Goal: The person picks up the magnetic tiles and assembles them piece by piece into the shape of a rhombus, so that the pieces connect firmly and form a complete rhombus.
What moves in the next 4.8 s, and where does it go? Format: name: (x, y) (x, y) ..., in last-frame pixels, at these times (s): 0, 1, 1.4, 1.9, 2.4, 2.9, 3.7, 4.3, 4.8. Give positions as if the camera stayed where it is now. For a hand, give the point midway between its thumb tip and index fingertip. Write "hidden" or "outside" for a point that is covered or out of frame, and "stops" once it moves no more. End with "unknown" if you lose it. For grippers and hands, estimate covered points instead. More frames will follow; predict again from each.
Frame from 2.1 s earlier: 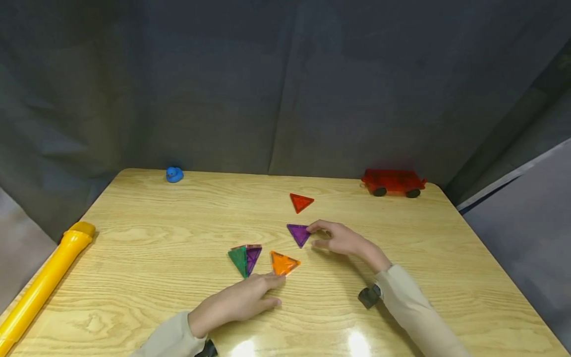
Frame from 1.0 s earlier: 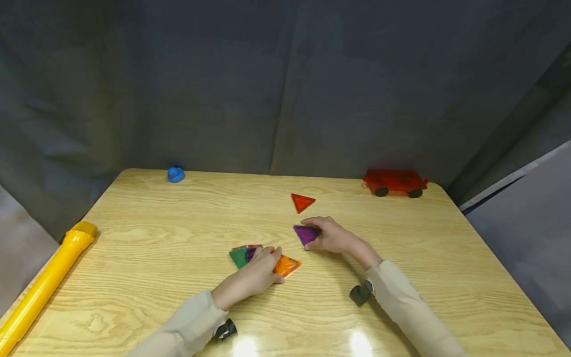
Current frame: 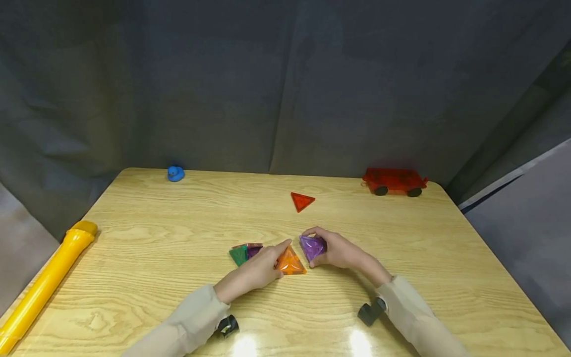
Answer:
purple triangle tile: (312, 247) (308, 253) (307, 255) (308, 259) (307, 261) (306, 263) stops
right hand: (313, 248) (309, 248) (313, 253) (315, 256) (314, 260) (313, 263) (312, 232) (307, 215) (311, 221)

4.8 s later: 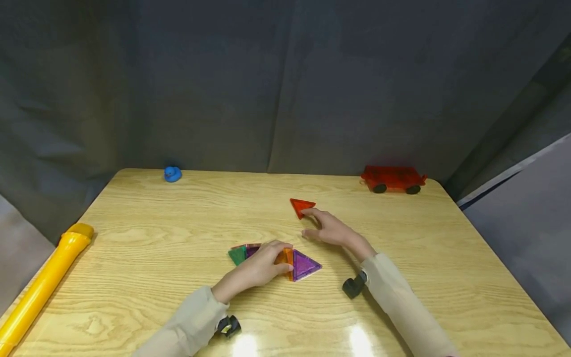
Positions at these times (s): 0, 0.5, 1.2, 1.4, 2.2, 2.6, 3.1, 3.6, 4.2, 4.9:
red triangle tile: (302, 206) (302, 214) (306, 214) (310, 216) (316, 226) (317, 241) (311, 246) (311, 246) (309, 247) (308, 253)
right hand: (310, 220) (315, 221) (315, 214) (319, 216) (326, 225) (326, 232) (321, 239) (318, 240) (313, 247) (309, 254)

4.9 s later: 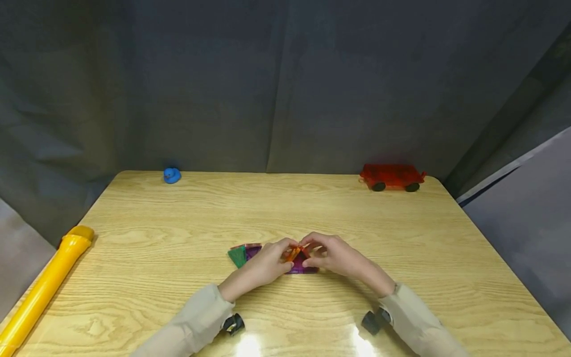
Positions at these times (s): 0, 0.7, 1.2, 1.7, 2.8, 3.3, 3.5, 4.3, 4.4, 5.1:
orange triangle tile: (294, 253) (292, 253) (299, 247) (300, 246) (293, 241) (288, 240) (287, 240) (286, 241) (287, 241) hidden
purple triangle tile: (301, 266) (296, 264) (298, 261) (296, 259) (289, 254) (284, 253) (284, 253) (281, 255) hidden hidden
red triangle tile: (306, 252) (307, 258) (308, 258) (306, 257) (300, 252) (294, 251) (293, 251) (290, 252) stops
green and purple tile pyramid: (243, 255) (243, 255) (243, 255) (246, 257) (268, 255) (273, 254) stops
left hand: (305, 252) (292, 235) (262, 235) (261, 248) (281, 246) stops
right hand: (308, 253) (308, 253) (312, 254) (310, 253) (305, 248) (298, 247) (298, 247) (295, 248) stops

